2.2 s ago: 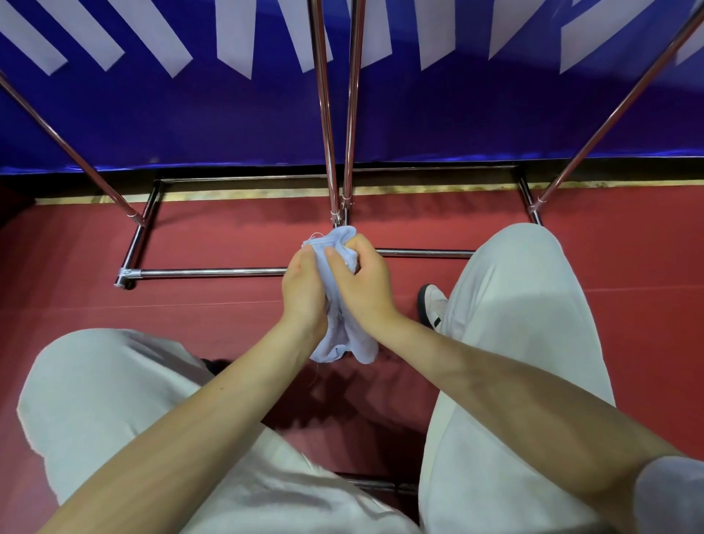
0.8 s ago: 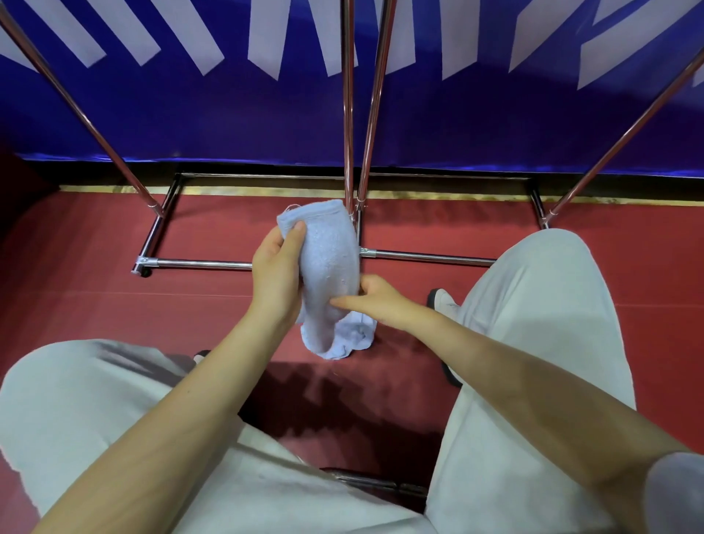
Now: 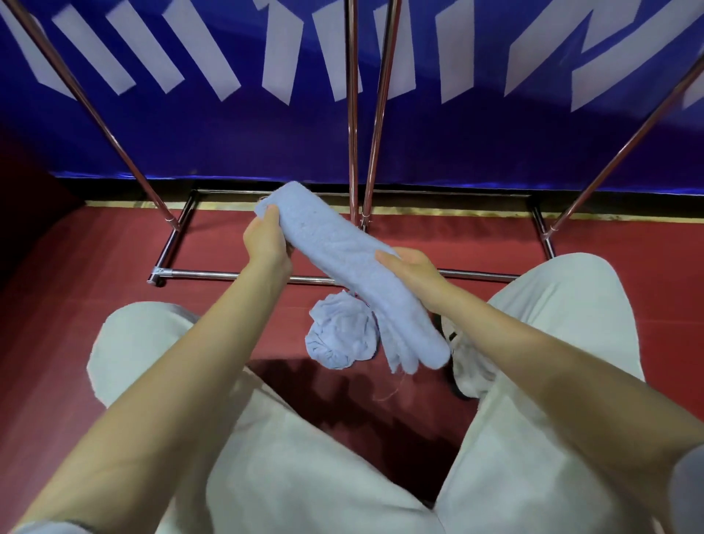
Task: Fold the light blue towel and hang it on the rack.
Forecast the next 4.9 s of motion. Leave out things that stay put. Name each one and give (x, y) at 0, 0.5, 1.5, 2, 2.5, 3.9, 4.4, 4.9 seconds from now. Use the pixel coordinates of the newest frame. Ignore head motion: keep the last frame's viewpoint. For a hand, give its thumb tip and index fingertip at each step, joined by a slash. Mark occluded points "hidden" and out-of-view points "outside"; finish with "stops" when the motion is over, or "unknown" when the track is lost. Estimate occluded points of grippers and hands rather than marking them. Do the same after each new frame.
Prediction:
light blue towel: (357, 264) (614, 55) outside outside outside hidden hidden hidden
light blue towel: (341, 330) (341, 330) (341, 330) (341, 330) (341, 330) (341, 330) (344, 324) (336, 282)
left hand: (281, 214)/(287, 206) (490, 1)/outside outside outside outside (313, 303)/(318, 304) (336, 310)/(334, 307) (331, 243)/(339, 242)
right hand: (377, 254)/(372, 260) (669, 9)/(647, 25) outside outside outside (362, 314)/(360, 317) (365, 332)/(368, 337) (354, 247)/(347, 246)

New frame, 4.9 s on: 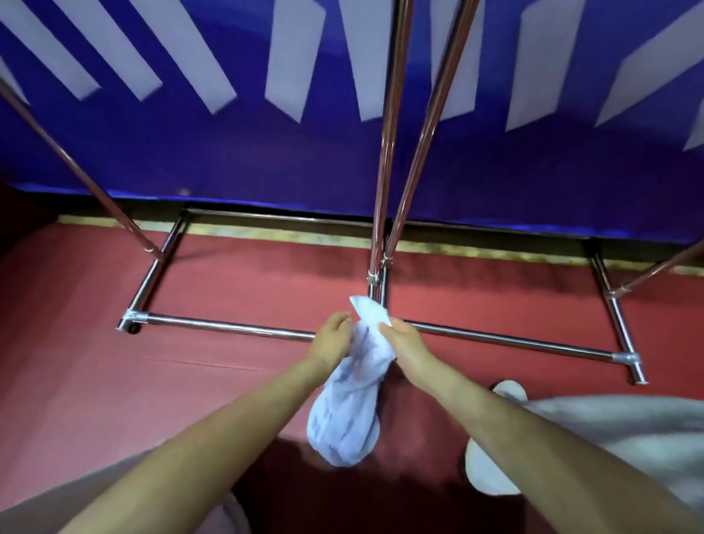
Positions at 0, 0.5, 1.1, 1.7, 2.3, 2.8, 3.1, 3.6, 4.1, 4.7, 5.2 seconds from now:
light blue towel: (352, 385) (390, 477) outside (393, 507) (344, 465) outside outside outside outside (356, 502) (330, 477)
left hand: (347, 323)/(358, 319) (381, 400)/(377, 358) (369, 444)/(379, 476) (343, 388)/(357, 410) (192, 373)/(189, 401) (269, 392)/(288, 394) (375, 444)/(393, 417) (387, 439)/(409, 444) (367, 430)/(386, 437) (305, 413)/(323, 436) (228, 389)/(233, 407)
right hand: (378, 330)/(369, 326) (412, 379)/(385, 385) (408, 478)/(398, 466) (424, 430)/(419, 421) (424, 407)/(407, 403) (425, 413)/(419, 427) (419, 430)/(412, 450) (417, 433)/(402, 442) (418, 419)/(404, 423) (426, 424)/(406, 396) (417, 404)/(408, 415)

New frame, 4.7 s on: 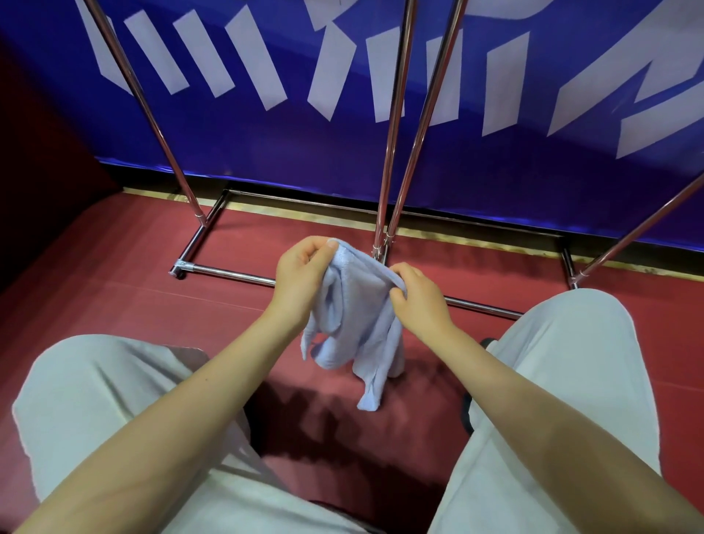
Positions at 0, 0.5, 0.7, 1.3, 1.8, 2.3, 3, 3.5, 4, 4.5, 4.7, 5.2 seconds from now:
light blue towel: (354, 314) (341, 300) (346, 312) (341, 302) (344, 322) (393, 345) (372, 320) (349, 317) (323, 332) (337, 356) (362, 348) (347, 311)
left hand: (333, 244)/(342, 252) (291, 239)/(296, 240) (289, 253)/(293, 248) (283, 231)/(290, 242) (280, 242)/(283, 247) (369, 290)/(383, 277) (354, 261)/(364, 260) (288, 257)/(294, 254) (240, 270)/(248, 267) (304, 274)/(302, 284) (331, 264)/(328, 276) (364, 247)/(360, 243)
right hand: (399, 290)/(389, 277) (394, 272)/(388, 281) (380, 275)/(370, 278) (372, 296)/(383, 308) (380, 292)/(382, 297) (400, 277)/(388, 278) (389, 283)/(386, 280) (391, 296)/(402, 308) (394, 319)/(410, 332) (369, 311)/(359, 304) (362, 306)/(353, 293) (373, 256)/(372, 260)

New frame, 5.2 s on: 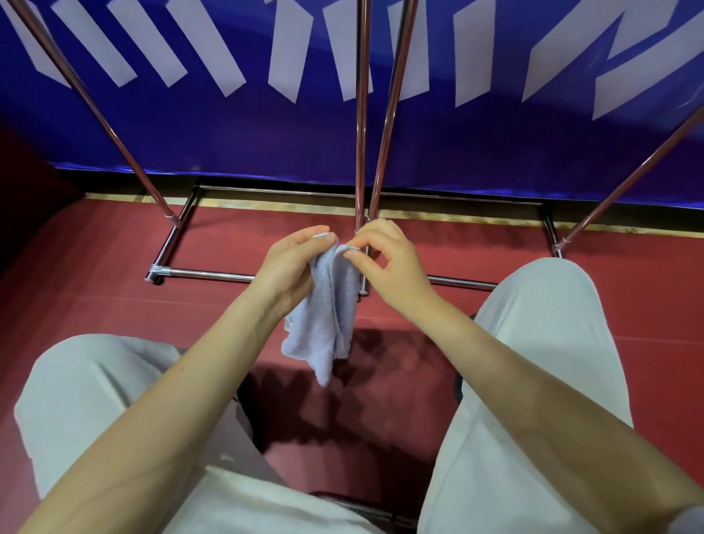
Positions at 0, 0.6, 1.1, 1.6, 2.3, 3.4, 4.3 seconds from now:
light blue towel: (324, 308) (361, 294) (353, 302) (361, 296) (353, 299) (302, 313) (305, 311)
left hand: (336, 239)/(332, 235) (333, 226)/(343, 216) (343, 235)/(356, 244) (333, 243)/(342, 248) (352, 242)/(365, 249) (218, 221)/(233, 232) (217, 243)/(229, 248)
right hand: (346, 247)/(346, 252) (345, 234)/(351, 236) (357, 231)/(365, 237) (364, 229)/(358, 235) (358, 232)/(365, 236) (352, 311)/(384, 315) (405, 308)/(412, 307)

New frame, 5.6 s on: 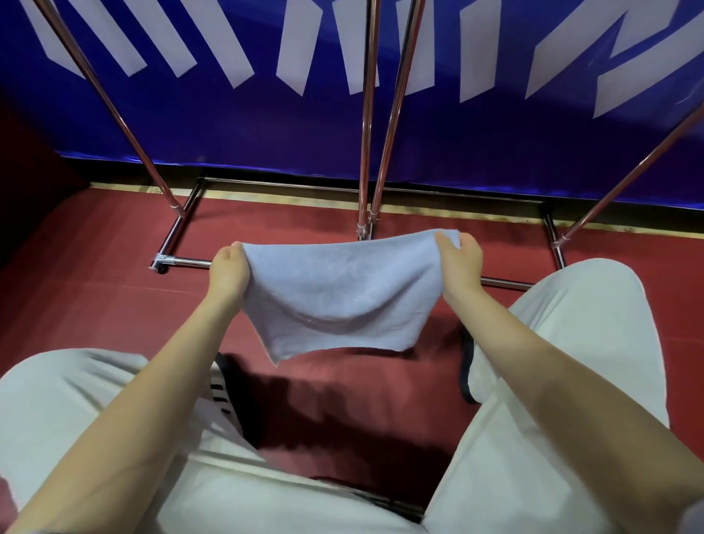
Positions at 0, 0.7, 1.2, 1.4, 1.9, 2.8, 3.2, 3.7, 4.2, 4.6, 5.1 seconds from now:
light blue towel: (343, 292) (366, 283) (374, 291) (362, 290) (357, 285) (353, 280) (362, 300) (333, 272) (338, 299) (329, 283) (318, 283)
left hand: (231, 245)/(245, 258) (332, 232)/(338, 236) (363, 233)/(371, 237) (355, 232)/(369, 237) (361, 228)/(369, 236) (354, 224)/(374, 223) (355, 232)/(375, 233) (323, 220)/(337, 216) (310, 232)/(324, 226) (293, 233)/(305, 226) (283, 226)/(295, 215)
right hand: (439, 235)/(440, 243) (402, 232)/(401, 234) (378, 228)/(384, 235) (374, 230)/(375, 234) (362, 234)/(363, 218) (362, 227)/(365, 232) (362, 228)/(371, 234) (354, 281)/(358, 274) (380, 263)/(392, 262) (376, 260)/(398, 260) (365, 263)/(382, 264)

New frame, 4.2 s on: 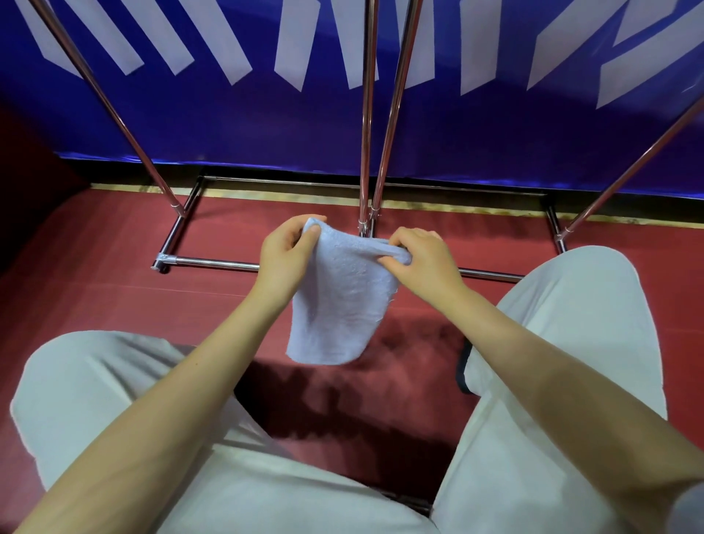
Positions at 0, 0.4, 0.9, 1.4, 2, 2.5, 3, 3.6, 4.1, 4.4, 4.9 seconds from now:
light blue towel: (341, 295) (332, 280) (320, 279) (352, 257) (357, 273) (365, 259) (364, 263) (336, 224) (327, 233) (326, 235) (429, 213)
left hand: (312, 228)/(326, 222) (295, 230)/(306, 222) (285, 222)/(296, 212) (287, 224)/(301, 224) (343, 224)/(351, 216) (356, 209)/(370, 204) (357, 205)/(369, 212) (321, 180)/(321, 171) (296, 170)/(305, 164) (259, 171)/(266, 164) (348, 171)/(336, 150)
right hand: (383, 258)/(395, 258) (379, 256)/(401, 255) (367, 259)/(385, 259) (393, 216)/(401, 222) (370, 217)/(375, 230) (364, 217)/(363, 209) (366, 208)/(384, 213) (339, 250)/(343, 235) (346, 261)/(337, 255) (358, 239)/(362, 253) (456, 183)/(464, 198)

